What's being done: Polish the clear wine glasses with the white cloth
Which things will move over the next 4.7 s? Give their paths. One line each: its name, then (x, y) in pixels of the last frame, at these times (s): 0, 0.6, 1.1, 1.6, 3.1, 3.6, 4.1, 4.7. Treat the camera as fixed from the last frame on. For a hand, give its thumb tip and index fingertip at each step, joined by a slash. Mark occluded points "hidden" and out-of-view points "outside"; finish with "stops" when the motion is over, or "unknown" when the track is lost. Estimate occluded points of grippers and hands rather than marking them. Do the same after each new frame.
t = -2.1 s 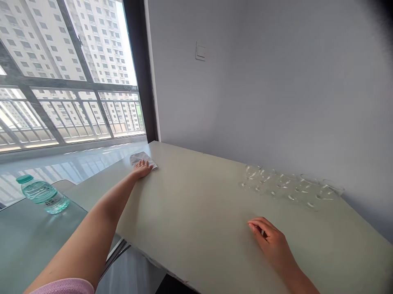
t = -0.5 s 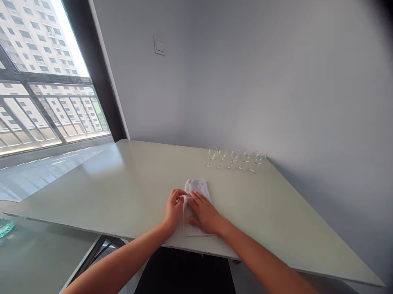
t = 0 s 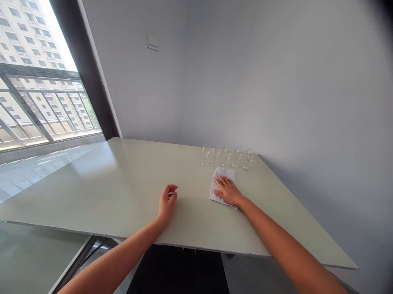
white cloth: (223, 186) (276, 212) (272, 213) (271, 212) (225, 185) (203, 184) (175, 183) (192, 185)
clear wine glass: (205, 155) (205, 155) (205, 155) (205, 155) (184, 164) (182, 170) (184, 171) (186, 173)
left hand: (175, 194)/(177, 190) (173, 190)/(175, 186) (178, 195)/(180, 190) (179, 196)/(181, 191) (188, 169)/(185, 167) (187, 174)/(179, 166) (177, 174)/(176, 165) (188, 179)/(188, 168)
right hand: (214, 191)/(215, 180) (266, 208)/(267, 211) (271, 206)/(273, 202) (259, 206)/(264, 199) (230, 177)/(225, 177) unknown

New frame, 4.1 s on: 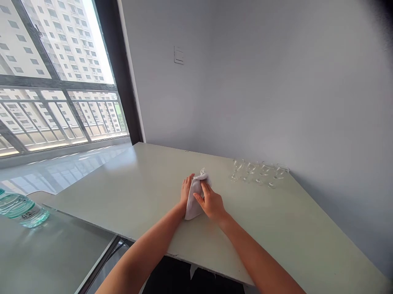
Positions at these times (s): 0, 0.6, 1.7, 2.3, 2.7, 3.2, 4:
white cloth: (196, 194) (213, 199) (208, 200) (208, 201) (205, 206) (204, 207) (202, 197)
clear wine glass: (205, 183) (208, 186) (202, 190) (200, 194) (193, 199) (193, 201) (192, 193)
left hand: (197, 185)/(196, 175) (209, 192)/(209, 179) (204, 196)/(203, 185) (203, 199)/(203, 190) (199, 195)/(199, 192) (198, 204)/(198, 196) (193, 196)/(192, 198)
right hand: (196, 192)/(198, 181) (215, 187)/(210, 191) (209, 195)/(206, 196) (209, 197)/(205, 198) (206, 205)/(204, 205) (203, 203)/(200, 203) (206, 201)/(200, 200)

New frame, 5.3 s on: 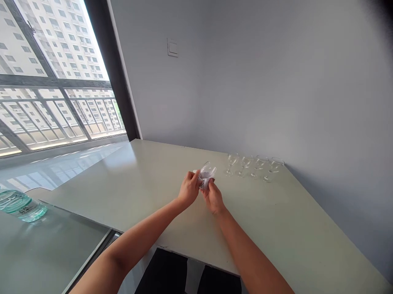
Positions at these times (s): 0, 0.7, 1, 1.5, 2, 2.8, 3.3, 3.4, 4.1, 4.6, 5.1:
white cloth: (204, 179) (201, 192) (209, 185) (200, 186) (202, 184) (207, 189) (204, 187) (204, 187) (207, 179) (197, 189) (201, 190)
clear wine glass: (205, 172) (198, 177) (192, 175) (192, 173) (194, 171) (184, 162) (150, 154) stops
left hand: (198, 182)/(200, 171) (204, 175)/(201, 171) (197, 170)/(193, 169) (193, 168)/(196, 172) (198, 171)/(190, 162) (190, 169)/(189, 168) (154, 156)/(153, 155) (151, 156)/(150, 155) (146, 160)/(139, 156) (182, 174)/(181, 168) (196, 179)/(196, 180)
right hand: (210, 178)/(204, 175) (201, 187)/(201, 189) (208, 182)/(209, 187) (200, 190)/(198, 188) (208, 178)/(199, 181) (211, 179)/(208, 186) (208, 180)/(205, 185) (208, 180)/(205, 185) (208, 180)/(206, 182) (217, 180)/(213, 174) (214, 182)/(212, 183)

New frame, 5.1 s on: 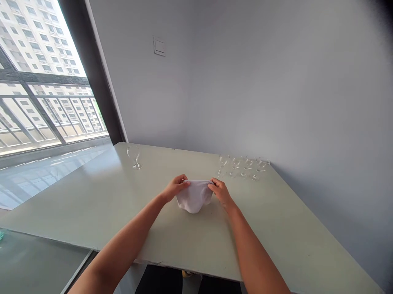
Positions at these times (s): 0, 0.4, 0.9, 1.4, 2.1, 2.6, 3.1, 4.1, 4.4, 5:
white cloth: (195, 195) (190, 205) stops
clear wine glass: (222, 164) (222, 164) (206, 167) (181, 175) (181, 174) hidden hidden (126, 166) stops
clear wine glass: (235, 166) (235, 166) (235, 166) (235, 166) (229, 168) (208, 172) (207, 182) (148, 179) (116, 174) (117, 171)
right hand: (208, 186)/(206, 187) (223, 177)/(223, 174) (203, 173)/(202, 170) (194, 180)/(192, 174) (223, 167)/(225, 168) (199, 174)/(201, 172) (197, 185)/(198, 184) (196, 191)/(196, 187) (203, 187)/(203, 185) (243, 173)/(249, 175)

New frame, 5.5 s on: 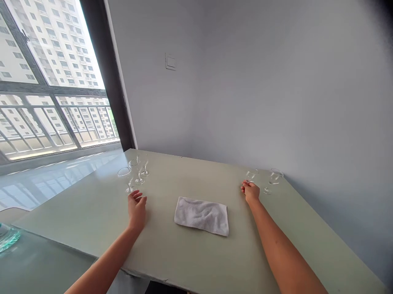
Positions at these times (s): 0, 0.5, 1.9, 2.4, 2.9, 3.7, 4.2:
white cloth: (202, 216) (202, 216) (202, 216) (202, 216) (202, 216) (194, 217) (188, 208)
clear wine glass: (249, 179) (180, 198) (119, 191) stops
clear wine glass: (273, 180) (273, 180) (274, 181) (256, 178) (169, 212) (107, 204) (106, 204)
left hand: (145, 197)/(140, 192) (183, 209)/(184, 201) (118, 201)/(117, 192) (96, 205)/(89, 200) (180, 223)/(181, 219) (116, 209)/(117, 207) (101, 225)/(101, 213)
right hand: (242, 182)/(244, 182) (183, 207)/(181, 198) (265, 187)/(271, 183) (249, 185)/(248, 183) (174, 225)/(171, 209) (209, 217)/(200, 214) (190, 221)/(181, 212)

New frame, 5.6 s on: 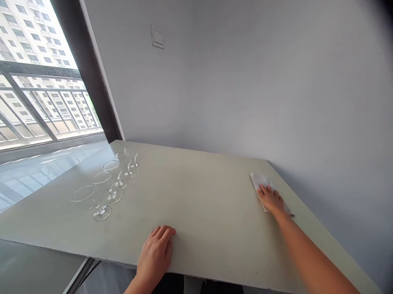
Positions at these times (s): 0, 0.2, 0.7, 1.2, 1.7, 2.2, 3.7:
white cloth: (266, 190) (219, 186) (198, 236) (251, 216) (214, 199) (211, 199) (210, 203)
clear wine glass: (90, 202) (90, 202) (90, 202) (90, 202) (89, 203) (129, 193) (200, 187)
left hand: (167, 239)/(175, 235) (168, 239)/(176, 236) (171, 240)/(176, 240) (115, 228)/(102, 221) (105, 204)/(82, 202) (143, 196)/(135, 189) (195, 191)/(204, 182)
right hand: (258, 190)/(261, 185) (213, 187)/(213, 181) (201, 257)/(191, 239) (249, 224)/(247, 212) (210, 199)/(209, 194) (216, 187)/(206, 187) (210, 192)/(208, 192)

